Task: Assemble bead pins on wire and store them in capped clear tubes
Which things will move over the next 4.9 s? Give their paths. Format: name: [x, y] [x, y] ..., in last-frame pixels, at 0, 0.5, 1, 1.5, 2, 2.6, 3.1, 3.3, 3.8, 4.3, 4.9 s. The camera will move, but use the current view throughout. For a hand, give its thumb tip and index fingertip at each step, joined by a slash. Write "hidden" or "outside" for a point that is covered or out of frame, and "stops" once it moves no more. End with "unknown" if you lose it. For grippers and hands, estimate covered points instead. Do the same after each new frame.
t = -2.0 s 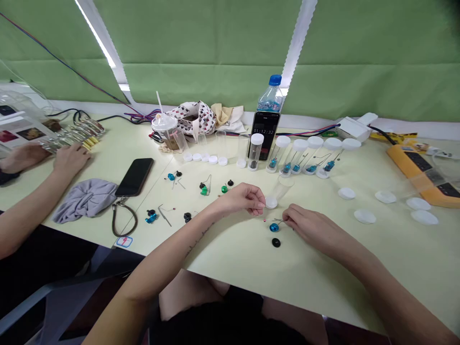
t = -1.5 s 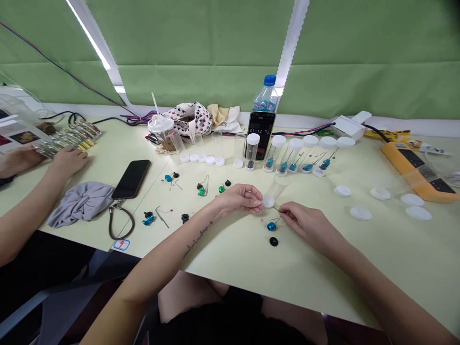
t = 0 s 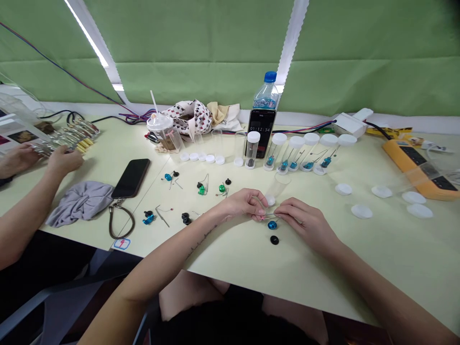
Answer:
thin metal hex key: [274, 214] [273, 212] [276, 209] [286, 205] [289, 204] [287, 206] [287, 206] [290, 202] [292, 203] [287, 204] [287, 204]
blue bead with wire pins: [272, 225] [272, 225] [272, 225] [273, 226] [271, 214] [268, 196] [266, 190] [270, 191] [276, 195] [276, 198] [276, 199]
left hand: [270, 215]/[268, 207] [270, 209]/[265, 203] [267, 211]/[263, 212] [274, 238]/[279, 226] [272, 223]/[279, 217] [269, 203]/[275, 197] [271, 201]/[266, 191] [272, 199]/[273, 188] [274, 201]/[280, 191] [277, 207]/[280, 195] [278, 208]/[280, 197]
right hand: [283, 216]/[276, 217] [281, 215]/[275, 216] [282, 211]/[280, 213] [289, 206]/[288, 208] [293, 206]/[291, 207] [292, 208]/[290, 207] [290, 209]/[289, 208] [291, 210]/[291, 208] [298, 212]/[295, 211] stops

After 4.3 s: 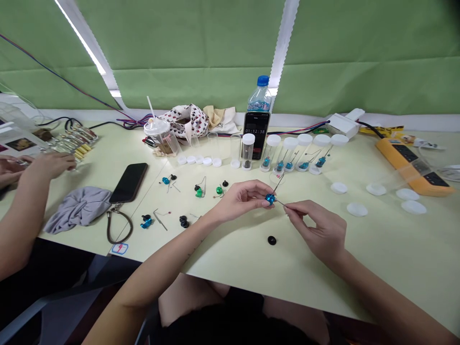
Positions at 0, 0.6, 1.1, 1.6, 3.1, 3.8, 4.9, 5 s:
blue bead with wire pins: [270, 198] [270, 199] [269, 202] [266, 202] [264, 203] [261, 200] stops
left hand: [271, 207]/[274, 196] [272, 208]/[275, 197] [274, 209]/[275, 202] [273, 207]/[276, 203] [271, 210]/[274, 206] [271, 205]/[271, 206] [271, 203]/[269, 203] [270, 202]/[268, 202]

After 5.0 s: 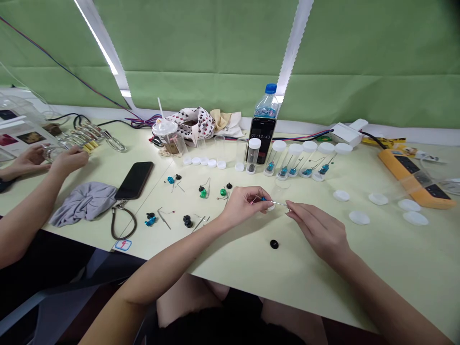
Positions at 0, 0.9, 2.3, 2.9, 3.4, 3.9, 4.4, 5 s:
left hand: [275, 205]/[273, 205] [275, 208]/[274, 206] [276, 212]/[275, 213] [276, 215]/[276, 211] [276, 212]/[275, 210] [274, 206]/[270, 206] [274, 211]/[274, 209] [274, 211]/[273, 211]
right hand: [294, 218]/[287, 206] [297, 219]/[286, 210] [303, 220]/[288, 214] [302, 220]/[289, 216] [294, 220]/[286, 216] [291, 219]/[282, 209] [296, 219]/[284, 214] [294, 218]/[286, 209]

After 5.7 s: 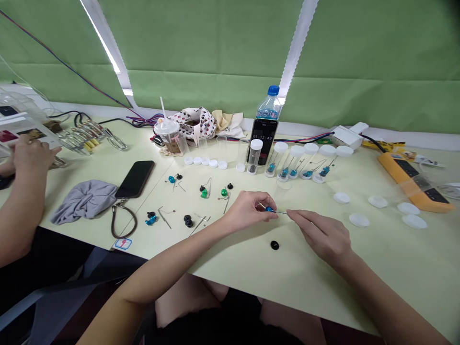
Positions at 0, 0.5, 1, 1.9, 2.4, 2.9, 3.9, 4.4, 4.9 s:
right hand: [303, 221]/[289, 216] [291, 220]/[284, 210] [296, 221]/[284, 212] [296, 219]/[290, 214] [292, 221]/[289, 226] [295, 221]/[287, 211] [294, 218]/[291, 222] [295, 220]/[290, 212] [295, 224]/[287, 218]

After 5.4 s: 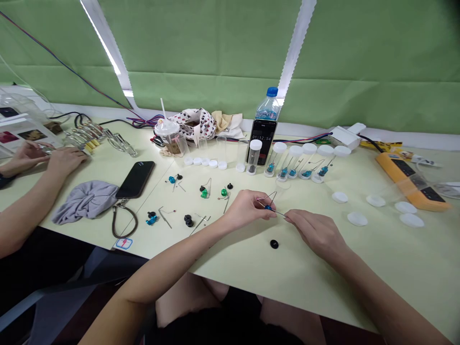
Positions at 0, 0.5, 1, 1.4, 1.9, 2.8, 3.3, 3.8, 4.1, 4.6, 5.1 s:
thin metal hex key: [282, 215] [286, 207] [272, 220] [279, 220] stops
blue bead with wire pins: [268, 207] [273, 208] [262, 188] [262, 184] [267, 192] [276, 205] [277, 206] [279, 210] stops
black round knob base: [274, 244] [274, 244] [274, 244] [274, 244] [268, 240] [293, 211] [295, 213] [294, 217] stops
left hand: [278, 218]/[277, 213] [280, 220]/[281, 208] [272, 196]/[264, 188] [266, 189]/[267, 181] [271, 196]/[266, 191] [282, 213]/[281, 203] [280, 211]/[281, 206] [283, 215]/[282, 210] [284, 216]/[282, 210] [283, 218]/[282, 210] [284, 221]/[283, 210]
right hand: [295, 222]/[287, 220] [300, 212]/[292, 210] [282, 223]/[279, 224] [277, 242]/[272, 234] [273, 242]/[274, 247] [296, 216]/[285, 201] [293, 219]/[292, 213] [293, 221]/[290, 217] stops

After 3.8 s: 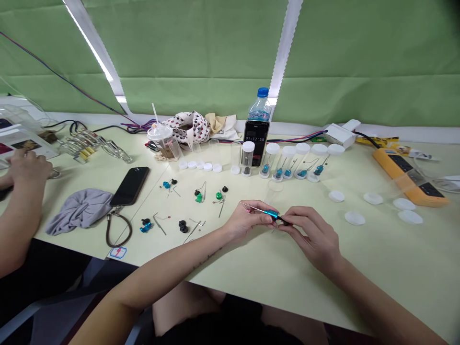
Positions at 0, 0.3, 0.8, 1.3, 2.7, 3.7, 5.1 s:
black round knob base: [285, 221] [283, 221] [283, 221] [282, 221] [282, 220] [276, 211] [281, 219]
right hand: [286, 224]/[282, 220] [286, 225]/[281, 223] [285, 226]/[282, 222] [285, 225]/[282, 221] [284, 225]/[281, 221] [281, 225]/[281, 209] [288, 221]/[282, 216]

